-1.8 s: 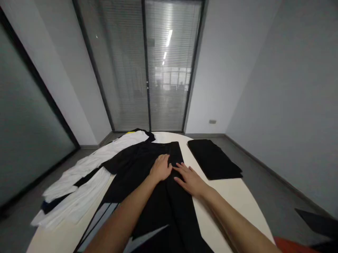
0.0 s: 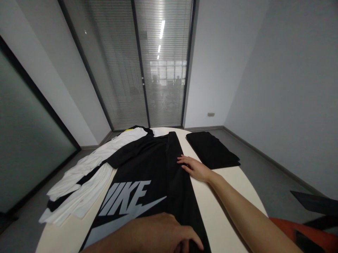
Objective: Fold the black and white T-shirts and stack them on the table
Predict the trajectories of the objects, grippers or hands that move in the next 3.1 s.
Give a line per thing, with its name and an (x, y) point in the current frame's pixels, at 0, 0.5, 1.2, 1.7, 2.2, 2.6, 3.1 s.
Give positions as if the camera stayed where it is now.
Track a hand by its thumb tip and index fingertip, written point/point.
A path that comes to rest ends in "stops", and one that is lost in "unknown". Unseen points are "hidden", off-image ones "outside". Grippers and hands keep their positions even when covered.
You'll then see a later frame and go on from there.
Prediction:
black Nike T-shirt: (151, 178) (150, 179) (150, 178) (150, 177) (149, 175) (147, 172) (145, 171)
left hand: outside outside outside (177, 217)/(186, 197) (173, 189)/(178, 185) (169, 181)/(171, 175) (166, 182)/(172, 176)
right hand: (182, 167)/(176, 163) (182, 166)/(176, 163) (181, 166)/(176, 163) (180, 166)/(177, 159) (179, 168)/(176, 163) (178, 231)/(171, 215) (169, 190)/(165, 192)

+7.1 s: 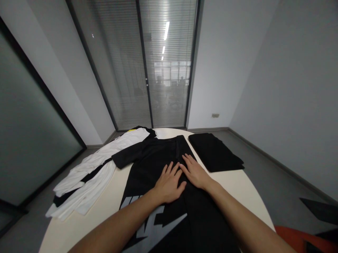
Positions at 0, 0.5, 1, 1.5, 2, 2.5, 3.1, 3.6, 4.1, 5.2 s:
black Nike T-shirt: (169, 190) (170, 188) (170, 186) (168, 186) (162, 184) (163, 184) (163, 184) (162, 186) (162, 187) (159, 183)
left hand: (186, 184)/(184, 169) (168, 170)/(166, 160) (169, 169)/(168, 159) (155, 159)/(154, 154) (121, 158)/(116, 154) (120, 143)/(122, 140) (124, 150)/(117, 149) (120, 142)/(120, 143) (123, 154)/(111, 146) (145, 155)/(144, 143)
right hand: (180, 165)/(182, 157) (177, 170)/(180, 159) (176, 150)/(180, 153) (179, 155)/(182, 156) (178, 150)/(183, 153) (179, 150)/(183, 153) (179, 151)/(183, 154) (156, 173)/(154, 162) (154, 180)/(151, 165) (156, 142)/(153, 143)

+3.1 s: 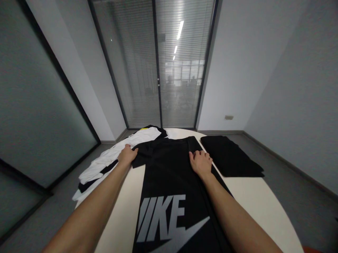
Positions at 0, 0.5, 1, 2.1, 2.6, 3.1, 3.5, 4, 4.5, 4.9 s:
left hand: (138, 148)/(131, 146) (134, 140)/(134, 141) (136, 151)/(126, 143) (157, 154)/(157, 142) (149, 157)/(149, 154) (150, 160)/(149, 157) (150, 159)/(148, 161) (150, 159)/(146, 163) (147, 157)/(147, 156) (148, 159)/(148, 157)
right hand: (191, 153)/(195, 156) (168, 173)/(165, 161) (166, 179)/(163, 164) (168, 142)/(164, 143) (168, 150)/(164, 148) (168, 153)/(164, 150) (166, 154)/(163, 150) (160, 144)/(162, 139) (155, 138)/(154, 137) (157, 142)/(155, 139)

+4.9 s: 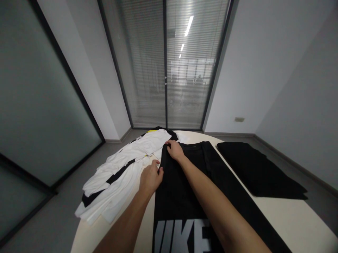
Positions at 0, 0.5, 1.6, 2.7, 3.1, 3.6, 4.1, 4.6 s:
black Nike T-shirt: (185, 197) (190, 200) (195, 203) (205, 203) (207, 205) (210, 206) (212, 205) (216, 205)
left hand: (160, 168)/(159, 165) (159, 171)/(159, 167) (177, 173)/(173, 169) (189, 187)/(195, 186) (194, 199)/(199, 202) (202, 196)/(205, 198) (202, 205)/(211, 199) (204, 207)/(215, 207)
right hand: (169, 147)/(166, 144) (170, 175)/(170, 166) (183, 165)/(178, 160) (187, 166)/(187, 156) (190, 166)/(184, 165) (192, 164)/(188, 162) (195, 165)/(192, 162) (197, 165)/(197, 162)

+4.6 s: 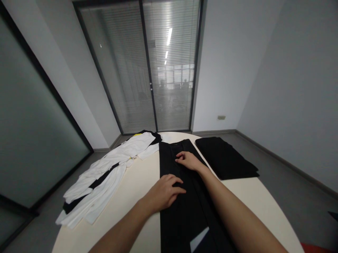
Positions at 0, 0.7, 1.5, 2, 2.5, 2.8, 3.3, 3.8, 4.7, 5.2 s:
black Nike T-shirt: (190, 191) (194, 191) (192, 188) (191, 191) (191, 191) (191, 191) (195, 191) (196, 190) (183, 188) (183, 190)
left hand: (178, 193)/(187, 192) (188, 195)/(190, 197) (201, 233)/(204, 227) outside outside outside (196, 220)/(194, 190) (199, 224)/(195, 189) (170, 195)/(179, 177) (174, 192)/(177, 195)
right hand: (176, 160)/(177, 158) (177, 160)/(177, 155) (177, 164)/(176, 158) (177, 163)/(177, 159) (177, 163)/(176, 159) (177, 164)/(176, 159) (179, 164)/(177, 157) (178, 163)/(178, 153) (178, 152)/(176, 149) (182, 165)/(178, 156)

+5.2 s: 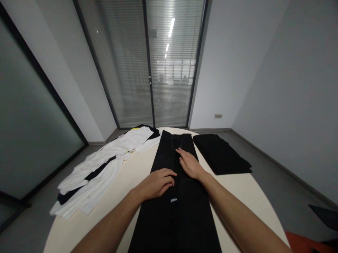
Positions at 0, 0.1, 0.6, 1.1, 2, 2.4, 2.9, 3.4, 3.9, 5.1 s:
black Nike T-shirt: (180, 184) (179, 185) (180, 186) (180, 187) (178, 181) (178, 179) (178, 179) (178, 181) (178, 181) (178, 177)
left hand: (171, 185)/(174, 188) (172, 184)/(175, 188) (173, 199)/(181, 181) (174, 216)/(179, 187) (171, 204)/(175, 180) (171, 204)/(175, 183) (182, 242)/(186, 222) (192, 252)/(188, 240) outside/(189, 242) (172, 217)/(176, 192)
right hand: (180, 160)/(176, 151) (181, 161)/(176, 152) (179, 160)/(178, 152) (178, 164)/(181, 155) (180, 160)/(180, 157) (181, 159)/(180, 157) (182, 172)/(177, 164) (181, 175)/(177, 177) (180, 176)/(175, 178) (179, 190)/(173, 175)

